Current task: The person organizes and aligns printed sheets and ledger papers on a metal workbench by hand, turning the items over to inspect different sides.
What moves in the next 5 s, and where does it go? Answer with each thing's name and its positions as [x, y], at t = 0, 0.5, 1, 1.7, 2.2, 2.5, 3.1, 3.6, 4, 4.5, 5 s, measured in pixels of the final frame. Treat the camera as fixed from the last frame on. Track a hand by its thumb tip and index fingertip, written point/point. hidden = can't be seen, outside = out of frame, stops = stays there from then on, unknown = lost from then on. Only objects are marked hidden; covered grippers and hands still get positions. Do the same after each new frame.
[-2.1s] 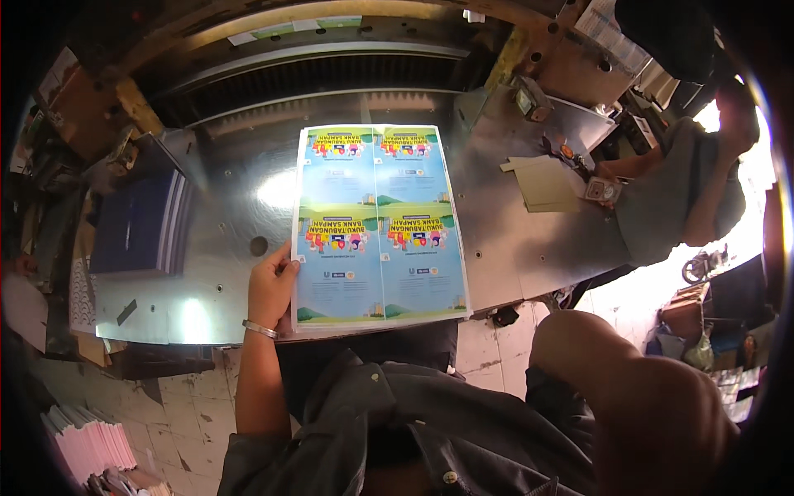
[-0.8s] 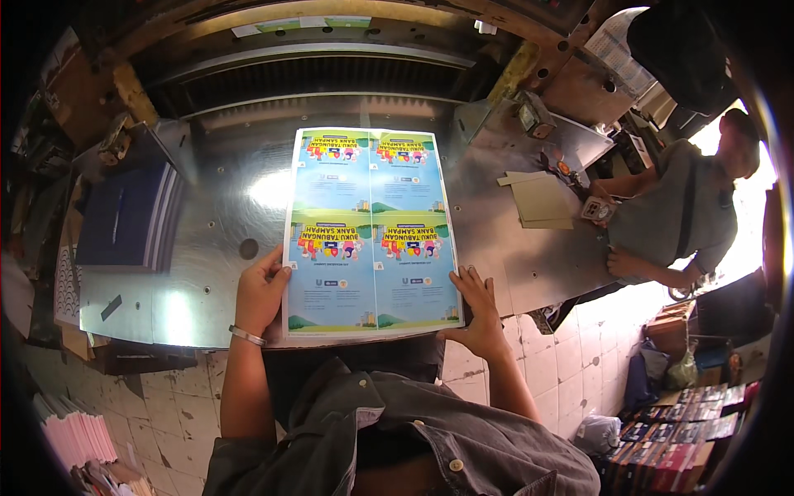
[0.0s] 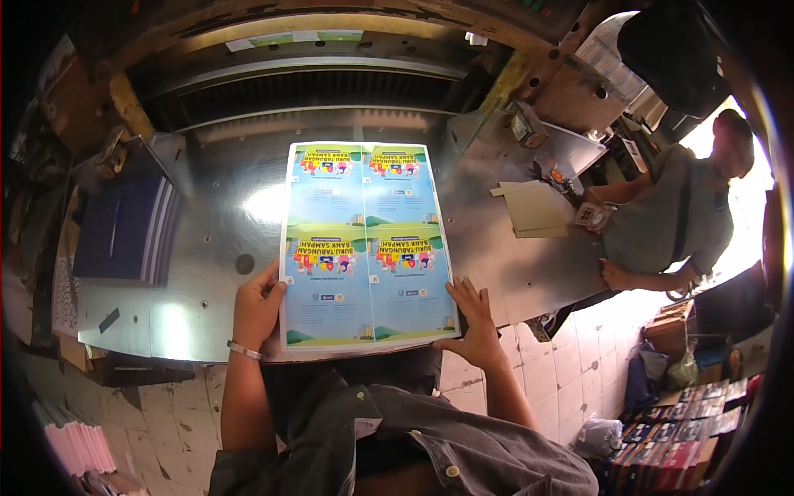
left hand: [281, 283]/[277, 257] [289, 275]/[282, 249] [287, 284]/[280, 254] [280, 282]/[276, 256] [280, 282]/[275, 256] [280, 281]/[275, 256] [279, 281]/[273, 257] [280, 281]/[274, 255] [280, 282]/[273, 257] [270, 274]/[266, 250] [267, 274]/[266, 254]
right hand: [436, 343]/[450, 282] [443, 338]/[452, 279] [442, 341]/[450, 282] [438, 344]/[442, 288] [435, 345]/[442, 287] [435, 345]/[442, 287] [434, 346]/[444, 285] [435, 345]/[446, 284] [434, 347]/[446, 285] [429, 342]/[454, 262] [424, 330]/[443, 264]

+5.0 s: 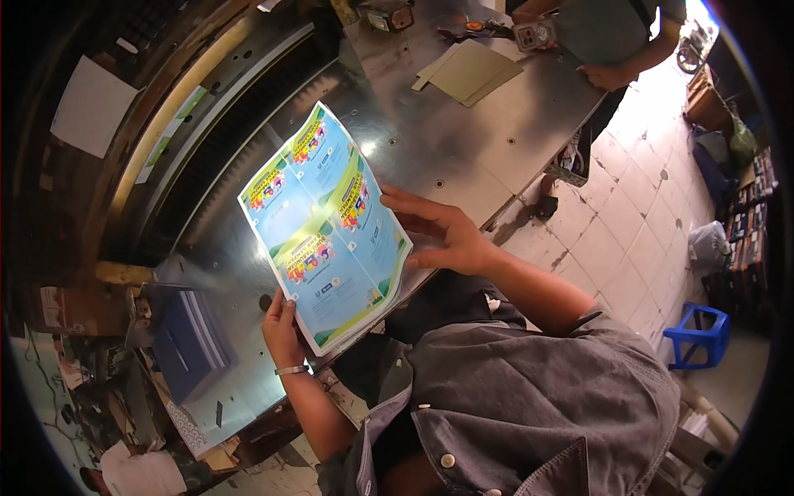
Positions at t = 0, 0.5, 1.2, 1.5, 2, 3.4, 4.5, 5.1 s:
colorful printed cover sheet: [323, 223] [327, 220] [324, 222] [314, 204] [286, 217] [281, 186] [479, 149] [470, 148]
large gray and white ledger sheet: hidden hidden hidden [363, 300] [304, 303] [339, 226] [286, 215] [219, 235]
left hand: [291, 298]/[283, 283] [288, 297]/[282, 282] [291, 301]/[279, 288] [271, 299]/[280, 285] [379, 279]/[341, 250] [343, 272]/[339, 259] [308, 290]/[295, 274] [246, 296]/[232, 277]
right hand: [409, 264]/[387, 193] [416, 264]/[390, 196] [438, 233]/[406, 204] [425, 223]/[396, 203] [401, 253]/[373, 239] [344, 131]/[330, 131] [591, 214]/[581, 203] [436, 285]/[437, 190]

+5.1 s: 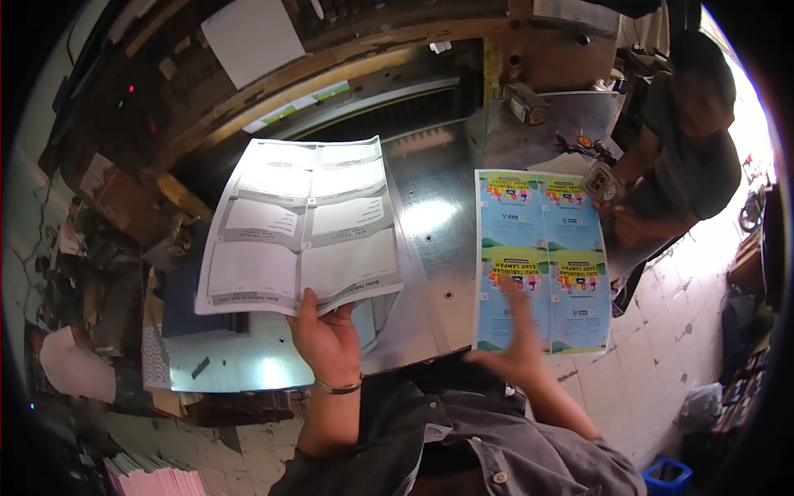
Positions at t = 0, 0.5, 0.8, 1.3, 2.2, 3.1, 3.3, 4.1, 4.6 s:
colorful printed cover sheet: [546, 254] [546, 254] [546, 254] [546, 254] [555, 261] [603, 293] [618, 296] [603, 216] [427, 218]
large gray and white ledger sheet: [308, 223] [290, 232] [329, 213] [367, 250] [309, 271] stops
left hand: [310, 289]/[303, 265] [238, 346]/[237, 315] [288, 354]/[281, 331] [311, 343]/[314, 332] [493, 317]/[488, 264] [363, 271]/[352, 248] [351, 224]/[344, 209] [372, 284]/[367, 257] [378, 284]/[366, 257]
right hand: [469, 356]/[508, 279] [431, 290]/[402, 270] [453, 290]/[436, 276] [470, 301]/[449, 283] [602, 316]/[614, 297] [701, 326]/[699, 304] [730, 335]/[730, 312] [731, 264]/[731, 240] [531, 239]/[526, 225]

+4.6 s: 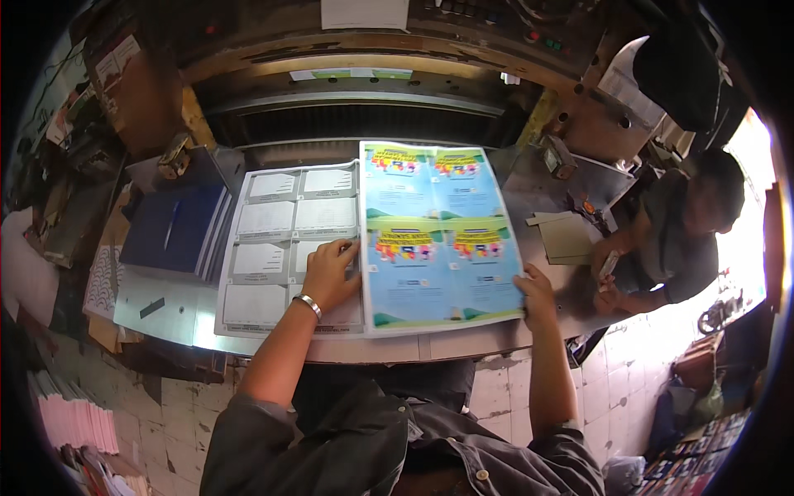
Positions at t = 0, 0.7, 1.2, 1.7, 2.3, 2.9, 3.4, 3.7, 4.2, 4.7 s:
colorful printed cover sheet: [440, 226] [428, 237] [432, 236] [434, 238] [431, 235] [424, 234] stops
left hand: [361, 273]/[357, 242] [360, 270]/[353, 246] [360, 271]/[349, 243] [349, 271]/[341, 243] [360, 272]/[349, 244] [365, 271]/[360, 243] stops
right hand: [516, 276]/[514, 261] [495, 280]/[497, 261] [493, 283]/[499, 262] [489, 286]/[500, 265] [491, 327]/[502, 288] [500, 327]/[503, 303] [512, 305]/[508, 296] [507, 318]/[505, 302] [507, 322]/[506, 306] [506, 322]/[507, 312]

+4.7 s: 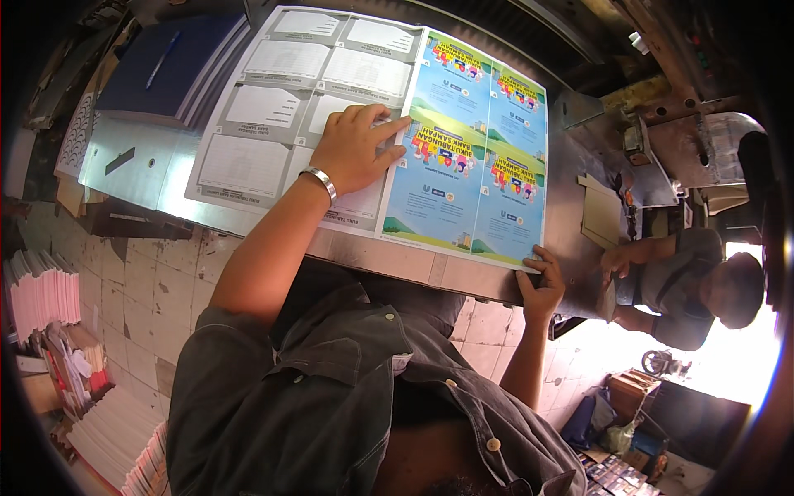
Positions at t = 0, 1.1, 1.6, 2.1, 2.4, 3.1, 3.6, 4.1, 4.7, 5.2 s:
left hand: [398, 147]/[405, 119] [395, 150]/[403, 119] [395, 148]/[403, 118] [395, 147]/[403, 117] [396, 149]/[402, 119] [394, 149]/[403, 118] [387, 151]/[399, 117] [377, 153]/[395, 117] [384, 156]/[396, 116] [388, 158]/[399, 118]

